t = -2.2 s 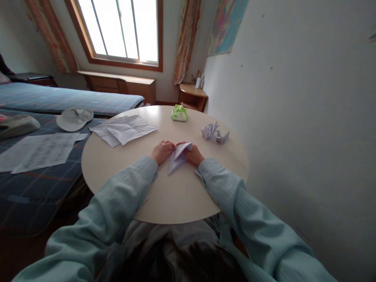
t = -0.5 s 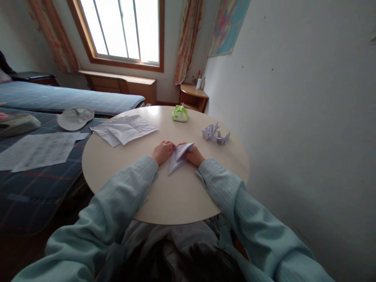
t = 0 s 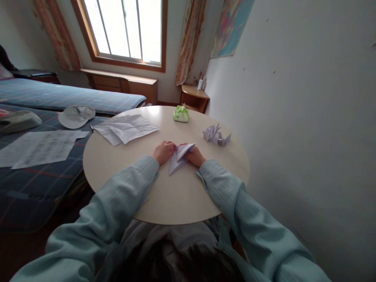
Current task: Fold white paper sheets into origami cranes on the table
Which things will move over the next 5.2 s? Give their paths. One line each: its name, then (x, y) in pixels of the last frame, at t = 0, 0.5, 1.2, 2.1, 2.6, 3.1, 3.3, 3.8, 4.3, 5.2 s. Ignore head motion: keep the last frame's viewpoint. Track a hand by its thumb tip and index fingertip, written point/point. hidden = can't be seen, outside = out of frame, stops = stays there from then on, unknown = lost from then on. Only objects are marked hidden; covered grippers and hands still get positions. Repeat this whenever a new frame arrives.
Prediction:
partly folded white origami paper: (180, 157) (180, 157) (180, 158) (180, 158) (182, 154) (184, 148) (185, 147) (182, 144) (183, 145) (181, 147)
left hand: (174, 148)/(176, 149) (174, 148)/(177, 148) (172, 148)/(176, 149) (170, 149)/(174, 150) (177, 151)/(179, 145) (184, 160)/(185, 143) (182, 154)/(185, 144) (177, 146)/(181, 145) (174, 150)/(182, 144) (177, 152)/(181, 147)
right hand: (183, 152)/(177, 148) (183, 151)/(177, 148) (185, 153)/(177, 149) (179, 151)/(184, 156) (185, 148)/(183, 150) unknown

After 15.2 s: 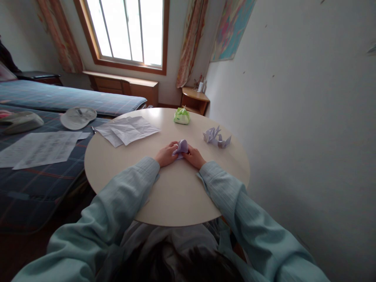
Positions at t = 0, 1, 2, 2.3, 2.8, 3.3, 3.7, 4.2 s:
right hand: (182, 153)/(181, 150) (182, 153)/(181, 151) (181, 153)/(182, 152) (180, 153)/(182, 152) (179, 152)/(184, 152) (180, 153)/(182, 146) (180, 153)/(183, 138) (181, 152)/(185, 136)

